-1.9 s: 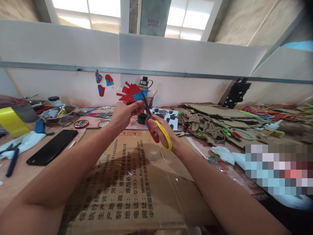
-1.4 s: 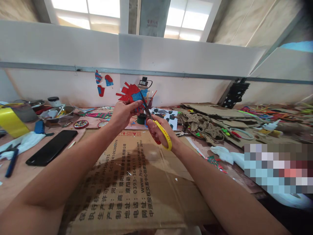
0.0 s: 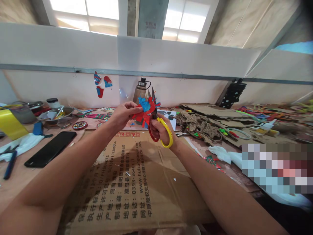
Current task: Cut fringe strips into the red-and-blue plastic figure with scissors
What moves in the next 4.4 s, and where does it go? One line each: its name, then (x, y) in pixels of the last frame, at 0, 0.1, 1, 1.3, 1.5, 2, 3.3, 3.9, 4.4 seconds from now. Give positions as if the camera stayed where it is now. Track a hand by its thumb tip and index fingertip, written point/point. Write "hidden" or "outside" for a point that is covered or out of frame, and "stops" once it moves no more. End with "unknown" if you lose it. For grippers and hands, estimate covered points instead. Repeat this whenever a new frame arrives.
red-and-blue plastic figure: (147, 109) (147, 109) (147, 109) (146, 109) (145, 109) (139, 106) (133, 106) stops
scissors with yellow and red handles: (156, 122) (156, 122) (156, 122) (156, 121) (156, 121) (156, 121) (149, 127) stops
left hand: (144, 109)/(136, 109) (145, 110)/(137, 110) (147, 111)/(137, 112) (145, 110)/(137, 110) (143, 109)/(136, 109) (138, 105)/(133, 104) (138, 107)/(137, 108) stops
right hand: (149, 120)/(153, 122) (149, 120)/(153, 122) (148, 120)/(153, 120) (147, 120)/(154, 121) (147, 120)/(152, 120) (147, 119)/(151, 121) (140, 123)/(144, 127) stops

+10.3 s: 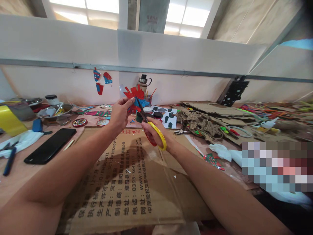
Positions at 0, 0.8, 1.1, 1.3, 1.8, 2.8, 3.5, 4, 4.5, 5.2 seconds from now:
red-and-blue plastic figure: (137, 97) (139, 98) (140, 100) (142, 101) (142, 102) (139, 100) (144, 108) (141, 108) (142, 107) (150, 104)
left hand: (138, 97)/(132, 101) (140, 99)/(136, 102) (144, 103)/(140, 105) (146, 104)/(143, 106) (148, 104)/(144, 107) (143, 104)/(138, 106) (141, 103)/(139, 102) (141, 101)/(139, 102) (143, 102)/(137, 104) (148, 104)/(141, 109)
right hand: (139, 124)/(146, 127) (141, 123)/(146, 123) (144, 121)/(148, 122) stops

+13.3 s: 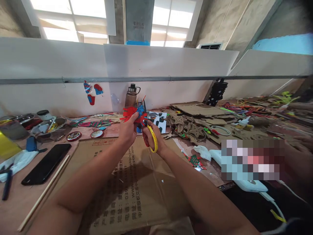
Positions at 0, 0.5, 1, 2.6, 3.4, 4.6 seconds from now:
red-and-blue plastic figure: (135, 113) (135, 113) (135, 112) (129, 113) (140, 118) (139, 117)
left hand: (139, 111)/(136, 113) (137, 111)/(134, 113) (139, 111)/(134, 113) (123, 104)/(118, 102) (137, 113)/(134, 114) (136, 113)/(133, 114)

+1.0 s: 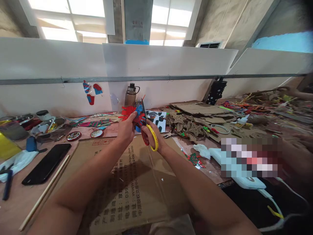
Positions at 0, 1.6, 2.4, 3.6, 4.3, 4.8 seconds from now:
red-and-blue plastic figure: (134, 112) (128, 112) (139, 117) (139, 117) (142, 119) (144, 118)
left hand: (138, 110)/(134, 112) (122, 103)/(117, 102) (136, 112)/(133, 113) (135, 112)/(133, 113) (138, 114)/(136, 118) (141, 115)/(137, 120)

